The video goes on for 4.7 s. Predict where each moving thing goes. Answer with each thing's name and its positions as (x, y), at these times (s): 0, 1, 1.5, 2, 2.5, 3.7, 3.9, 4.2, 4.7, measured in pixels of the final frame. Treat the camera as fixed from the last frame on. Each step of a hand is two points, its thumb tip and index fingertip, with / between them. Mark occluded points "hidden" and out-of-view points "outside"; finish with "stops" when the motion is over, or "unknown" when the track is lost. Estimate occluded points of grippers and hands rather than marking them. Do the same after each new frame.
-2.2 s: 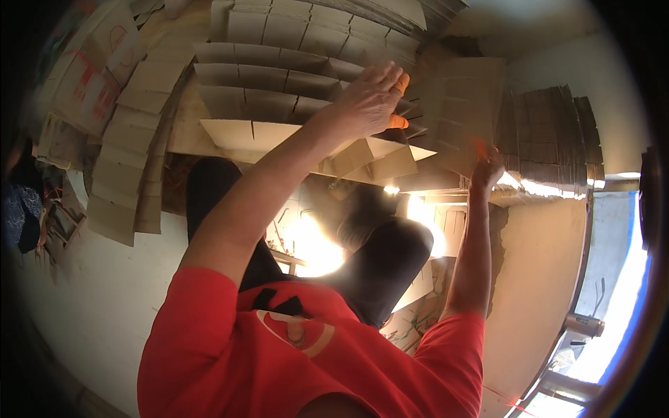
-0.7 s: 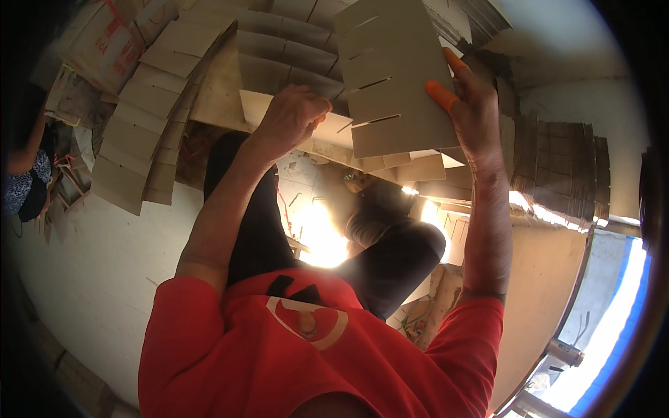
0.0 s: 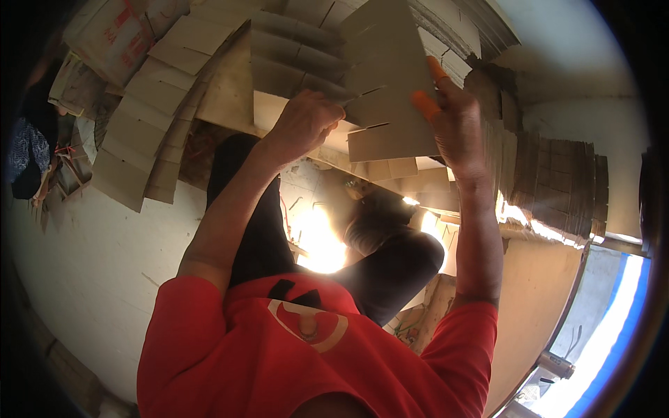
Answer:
cardboard divider grid: (329, 84) (347, 97) (354, 96) (367, 109) (372, 111) (338, 133) (342, 142) (344, 143) (352, 150)
short slotted cardboard sheet: (389, 82) (375, 85) (357, 99) (368, 104) (368, 104) hidden hidden hidden hidden
short slotted cardboard sheet: hidden hidden hidden (466, 147) (471, 142) (354, 63) (350, 60) (343, 59) (330, 60)
left hand: (332, 123)/(338, 121) (336, 119)/(341, 113) (332, 122)/(338, 114) (344, 145)/(373, 119) (309, 109)/(321, 80) (295, 104)/(300, 95) stops
right hand: (418, 96)/(425, 66) (378, 100)/(377, 61) (362, 126)/(362, 102) (474, 173)/(492, 166) (482, 181)/(489, 186) (398, 98)/(408, 63) (396, 99)/(406, 64) (387, 106)/(394, 70) (375, 96)/(372, 63)

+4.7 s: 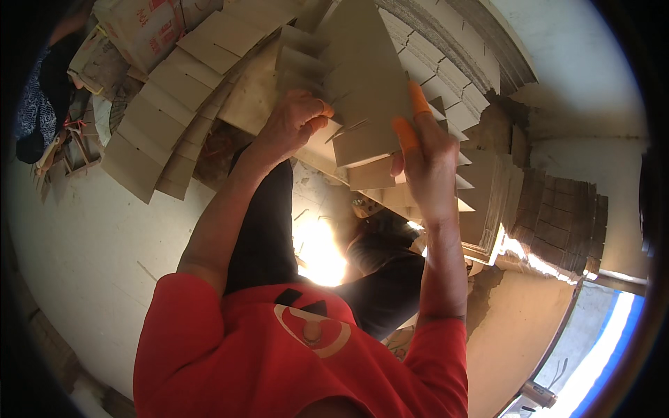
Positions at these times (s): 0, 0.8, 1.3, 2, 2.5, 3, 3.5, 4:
cardboard divider grid: (371, 172) (392, 120) (390, 120) (393, 116) (397, 102) (370, 118) (368, 118) (359, 129)
short slotted cardboard sheet: (366, 84) (344, 82) (349, 86) (347, 88) (351, 88) (336, 87) (335, 93) hidden
left hand: (324, 121)/(330, 114) (322, 118)/(332, 111) (321, 119)/(331, 111) (318, 120)/(330, 112) (319, 119)/(328, 113) (322, 122)/(327, 116) (320, 133)/(343, 100) (342, 93)/(360, 83)
right hand: (404, 126)/(405, 94) (361, 141)/(383, 99) (356, 140)/(381, 101) (364, 128)/(371, 109) (373, 127)/(379, 99) (354, 146)/(360, 106) (402, 102)/(431, 91) (387, 145)/(396, 136)

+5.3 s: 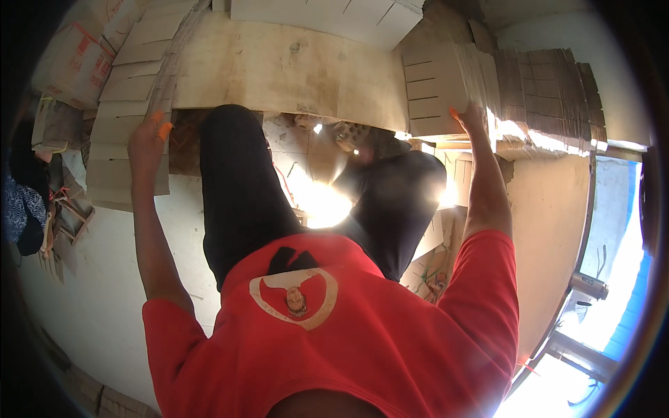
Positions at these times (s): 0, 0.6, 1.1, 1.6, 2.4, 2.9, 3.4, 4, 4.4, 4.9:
cardboard divider grid: (128, 110) (130, 78) stops
short slotted cardboard sheet: (434, 89) (436, 91) (443, 83) (473, 62) (446, 18) (447, 26) (436, 28) (427, 30) (442, 10) (438, 16)
long slotted cardboard strip: hidden hidden (331, 1) (333, 3) (312, 21) (320, 28) (341, 35) (339, 47) (354, 65) (356, 60)
long slotted cardboard strip: hidden hidden hidden hidden hidden hidden hidden outside outside (327, 3)
left hand: (167, 121)/(161, 111) (193, 132)/(191, 119) (234, 59)/(231, 46) (360, 7)/outside (365, 28)/(369, 28) (371, 39)/(376, 40) (392, 53)/(400, 51) (401, 83)/(404, 75) (365, 5)/outside (360, 2)/outside
right hand: (453, 110)/(465, 104) (452, 112)/(464, 108) (458, 111)/(473, 107) (492, 86)/(496, 88) (461, 48)/(479, 34) (459, 57)/(477, 43) (447, 61)/(456, 47) (429, 66)/(439, 61) (439, 60)/(454, 45) (440, 58)/(456, 41)

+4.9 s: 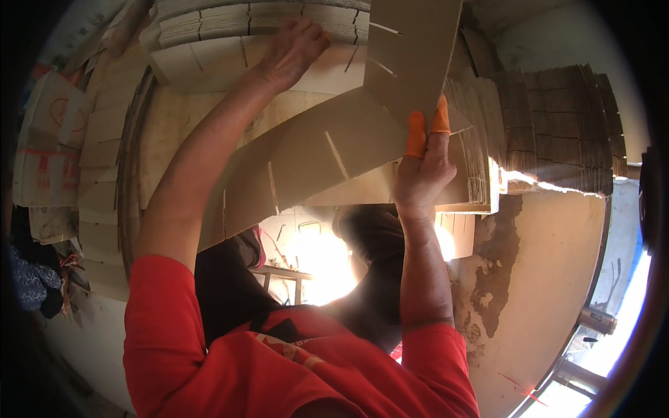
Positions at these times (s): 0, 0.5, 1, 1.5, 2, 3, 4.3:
short slotted cardboard sheet: (410, 61) (406, 66) (409, 72) (399, 75) (394, 71) (403, 58) (411, 99)
long slotted cardboard strip: (298, 162) (301, 165) (304, 174) (309, 190) (294, 179) (302, 202) (317, 200)
long slotted cardboard strip: (267, 65) (259, 77) (269, 96) (285, 139) (294, 148) (301, 161) (322, 173)
long slotted cardboard strip: hidden hidden hidden hidden (268, 61) (257, 57) (279, 95)
left hand: (312, 47)/(323, 41) (330, 64)/(344, 62) (345, 91)/(357, 88) (357, 132)/(371, 128) (358, 124)/(358, 96) (313, 42)/(324, 35) (361, 86)/(369, 85)
right hand: (416, 126)/(438, 99) (413, 129)/(430, 104) (418, 136)/(430, 117) (404, 133)/(422, 118) (397, 142)/(420, 107) (411, 144)/(436, 113) (414, 161)/(434, 129)

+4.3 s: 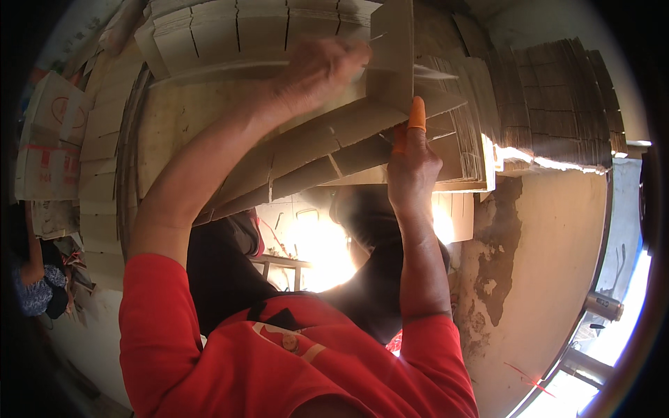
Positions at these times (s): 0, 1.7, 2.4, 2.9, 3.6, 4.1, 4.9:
short slotted cardboard sheet: (392, 73) (382, 62) (379, 67) (379, 69) (374, 73) (373, 87) (366, 117)
long slotted cardboard strip: (303, 176) (297, 184) (293, 184) (292, 185) (288, 187) (292, 178) (288, 172)
long slotted cardboard strip: (303, 144) (295, 153) (292, 152) (290, 153) (286, 153) (290, 146) (285, 152)
long slotted cardboard strip: (261, 75) (291, 116) (290, 119) (288, 120) (284, 122) (289, 120) (282, 128)
long slotted cardboard strip: hidden (242, 54) (250, 63) (244, 66) (244, 68) (285, 86) (280, 106)
left hand: (343, 64)/(349, 61) (313, 32)/(324, 28) (317, 38)/(325, 36) (314, 45)/(324, 43) (317, 42)/(326, 40) (335, 45)/(322, 31) (289, 20)/(298, 10)
right hand: (401, 134)/(417, 100) (398, 142)/(411, 107) (399, 149)/(411, 110) (399, 150)/(410, 110) (393, 150)/(404, 109) (391, 155)/(405, 112) (389, 149)/(386, 125)

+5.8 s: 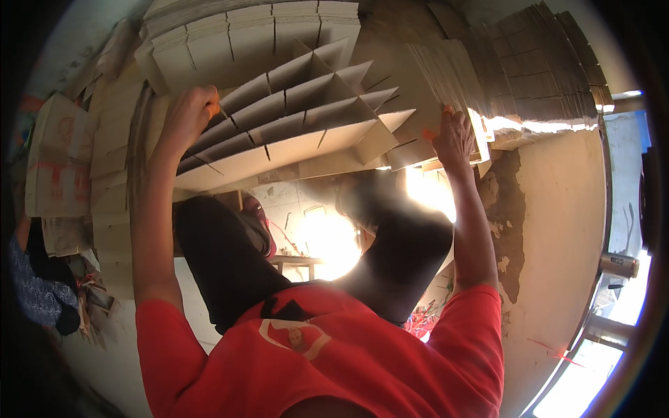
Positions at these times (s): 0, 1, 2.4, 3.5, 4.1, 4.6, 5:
short slotted cardboard sheet: (350, 96) hidden (388, 166) (388, 166) hidden hidden hidden
long slotted cardboard strip: (293, 152) (282, 154) (263, 165) stops
long slotted cardboard strip: (284, 127) (273, 136) (239, 151) stops
long slotted cardboard strip: (277, 107) (257, 111) (219, 129) stops
long slotted cardboard strip: (270, 84) (239, 92) (239, 92) (199, 111) (200, 111) (200, 104) (201, 100)
short slotted cardboard sheet: (408, 104) (378, 72) (328, 87) (325, 93) (311, 94) (299, 95) (300, 94)
left hand: (215, 106)/(210, 104) (274, 151)/(272, 143) (273, 129)/(260, 129) (241, 106)/(244, 100) (234, 81)/(228, 80) (232, 74)/(228, 71) (231, 75)/(232, 71)
right hand: (434, 126)/(448, 107) (438, 81)/(448, 77) (378, 92)/(374, 54) (381, 108)/(381, 63) (366, 110)/(362, 68) (335, 108)/(319, 71) (344, 112)/(330, 74)

